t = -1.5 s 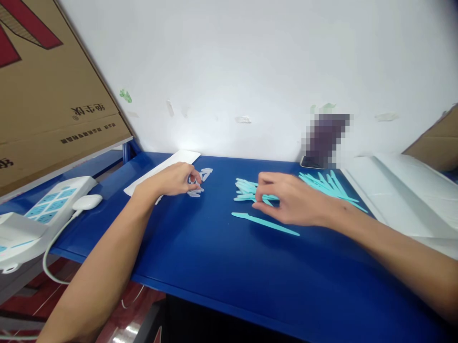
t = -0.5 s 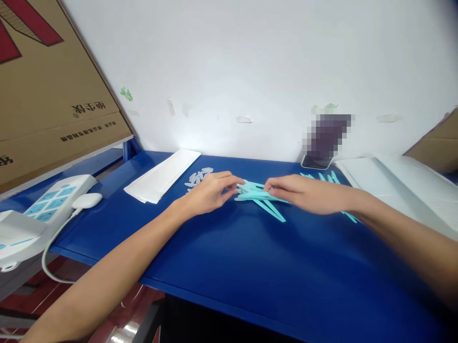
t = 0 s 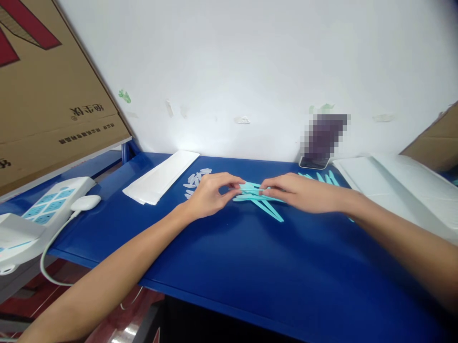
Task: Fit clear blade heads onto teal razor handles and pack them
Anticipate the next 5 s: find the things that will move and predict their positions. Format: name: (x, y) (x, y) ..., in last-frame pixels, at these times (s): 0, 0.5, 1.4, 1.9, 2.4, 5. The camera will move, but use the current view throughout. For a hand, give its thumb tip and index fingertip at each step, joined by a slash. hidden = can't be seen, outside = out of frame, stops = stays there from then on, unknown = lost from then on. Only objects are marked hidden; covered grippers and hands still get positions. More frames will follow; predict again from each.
bunch of teal razors: (255, 196) (255, 194) (249, 188) (279, 165) (282, 164) hidden
long white paper bag: (165, 176) (165, 176) (165, 171) (161, 136) (175, 152) (432, 201)
bunch of teal razor handles: (323, 181) (323, 181) (323, 181) (323, 181) (323, 181) (303, 195)
left hand: (243, 190)/(245, 186) (244, 203)/(250, 182) (182, 168)/(166, 155) (169, 136)/(152, 122) (167, 140)/(197, 145) (305, 207)/(317, 197)
right hand: (260, 192)/(272, 203) (254, 199)/(254, 186) (255, 192)/(255, 189) (256, 165)/(264, 170) (255, 169)/(272, 168) (379, 214)/(366, 196)

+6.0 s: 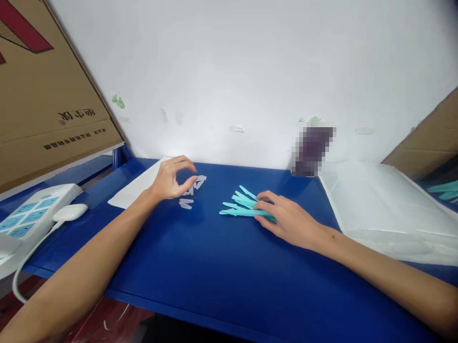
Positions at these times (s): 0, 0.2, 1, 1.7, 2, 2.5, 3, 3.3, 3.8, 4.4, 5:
teal razor handle: hidden hidden hidden (261, 209) (261, 211) (264, 227) (261, 242) stops
teal razor handle: hidden hidden (259, 226) (259, 226) (259, 226) (259, 226) (260, 223) (261, 224) (260, 216) (263, 218) (260, 223)
clear blade head: hidden hidden hidden (229, 202) (231, 205) (231, 212) (232, 232) stops
clear blade head: hidden hidden (223, 214) (230, 213) (230, 213) (230, 213) (230, 213) (225, 220) (230, 221) (230, 212) (236, 218)
left hand: (200, 176)/(197, 177) (188, 180)/(173, 188) (224, 217)/(227, 214) (229, 204)/(223, 201) (231, 207)/(225, 203) (239, 222)/(230, 217) (229, 206)/(226, 209) (226, 212)/(232, 213) (227, 223)/(231, 219) (228, 215)/(231, 208) (233, 218)/(229, 218)
right hand: (258, 217)/(255, 214) (260, 210)/(258, 209) (277, 223)/(274, 224) (277, 221)/(275, 225) (278, 222)/(275, 226) (269, 231)/(266, 233) (271, 228)/(274, 229) (280, 228)/(279, 228) (280, 223)/(284, 228) (282, 218)/(287, 226) (272, 224)/(275, 231)

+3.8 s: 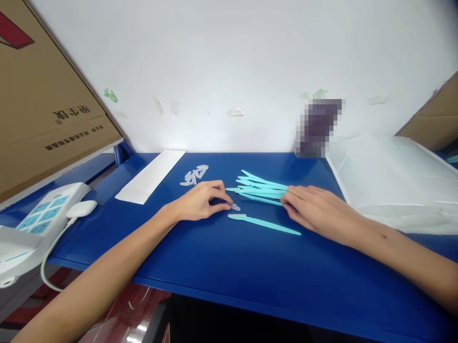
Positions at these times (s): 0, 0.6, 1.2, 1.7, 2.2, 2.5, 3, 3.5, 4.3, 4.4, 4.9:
teal razor handle: (265, 200) (268, 201) (265, 206) (270, 220) stops
teal razor handle: hidden hidden hidden hidden hidden hidden (261, 197) (261, 197) (269, 215) stops
clear blade head: hidden hidden hidden hidden (189, 183) (206, 194) (232, 200) (233, 200) (243, 204) stops
left hand: (231, 208)/(235, 205) (232, 201)/(235, 194) (237, 203)/(233, 204) (231, 194)/(228, 193) (188, 186)/(184, 184) (201, 197)/(200, 198) (228, 200)/(228, 202) (230, 200)/(229, 203) (225, 187)/(226, 187) (208, 177)/(209, 178) (197, 183)/(200, 184)
right hand: (285, 205)/(289, 210) (288, 200)/(292, 208) (277, 207)/(280, 214) (283, 206)/(284, 207) (284, 198)/(281, 196) (283, 197)/(282, 200) (287, 196)/(292, 202) (288, 197)/(290, 202) (282, 201)/(283, 207) stops

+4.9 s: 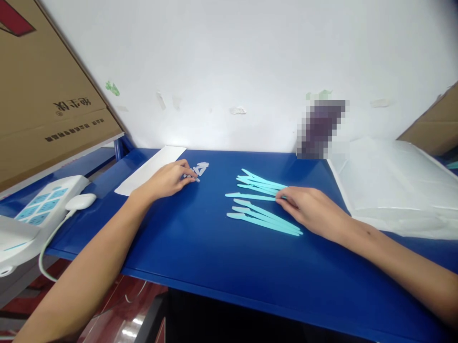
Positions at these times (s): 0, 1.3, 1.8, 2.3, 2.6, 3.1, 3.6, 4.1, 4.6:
teal razor handle: (256, 197) (262, 189) (263, 193) (261, 205) stops
clear blade head: (195, 178) (226, 182) (240, 188) (237, 198) stops
clear blade head: hidden hidden hidden hidden (197, 172) (217, 176) (232, 190) stops
left hand: (196, 180)/(199, 180) (225, 184)/(222, 185) (236, 192)/(235, 194) (202, 172)/(208, 168) (199, 176)/(203, 176) (215, 178)/(215, 178) (229, 190)/(231, 192) stops
right hand: (278, 200)/(279, 205) (282, 192)/(290, 202) (279, 194)/(285, 207) (282, 198)/(279, 198) (282, 197)/(283, 202) (289, 191)/(291, 196) (288, 199)/(284, 198) stops

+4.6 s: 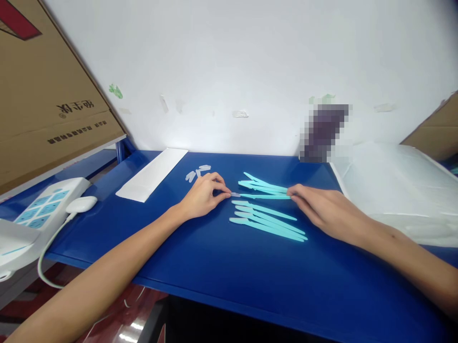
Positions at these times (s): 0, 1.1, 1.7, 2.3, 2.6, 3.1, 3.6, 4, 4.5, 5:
teal razor handle: (265, 196) (268, 208) stops
teal razor handle: hidden hidden (266, 191) (266, 190) (265, 190) (265, 190) (264, 195) (266, 206) stops
clear blade head: hidden (199, 174) (222, 187) (220, 176) (229, 180) (234, 185) (241, 192) (242, 200) stops
clear blade head: hidden hidden hidden hidden hidden hidden hidden hidden (191, 176) (215, 188)
left hand: (230, 195)/(232, 195) (196, 176)/(200, 173) (221, 188)/(226, 185) (223, 178)/(226, 175) (230, 179)/(223, 179) (232, 185)/(227, 185) (239, 192)/(234, 193) (226, 187)/(228, 185) (193, 176)/(191, 174) (216, 188)/(215, 189)
right hand: (294, 201)/(289, 200) (288, 196)/(284, 195) (294, 192)/(292, 195) (295, 193)/(294, 197) (293, 193)/(292, 198) (293, 192)/(294, 198) (288, 199)/(288, 204) (296, 191)/(300, 192) (287, 198)/(291, 204) (295, 192)/(297, 199)

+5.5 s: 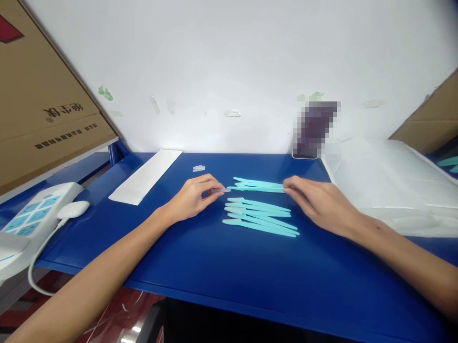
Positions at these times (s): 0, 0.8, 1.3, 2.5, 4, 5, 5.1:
teal razor handle: (258, 189) (259, 197) (263, 204) stops
teal razor handle: hidden (263, 189) (263, 189) (258, 188) (255, 199) stops
clear blade head: (225, 191) (234, 197) (238, 197) (238, 197) hidden hidden hidden
clear blade head: hidden hidden (212, 176) (227, 185) (233, 199) stops
clear blade head: (199, 168) (199, 168) (199, 168) (199, 168) (198, 169) (224, 181) (223, 181)
left hand: (222, 193)/(227, 193) (231, 200)/(235, 196) (217, 175)/(216, 172) (224, 186)/(220, 185) (201, 172)/(203, 165) (223, 191)/(228, 190) (224, 189)/(226, 189)

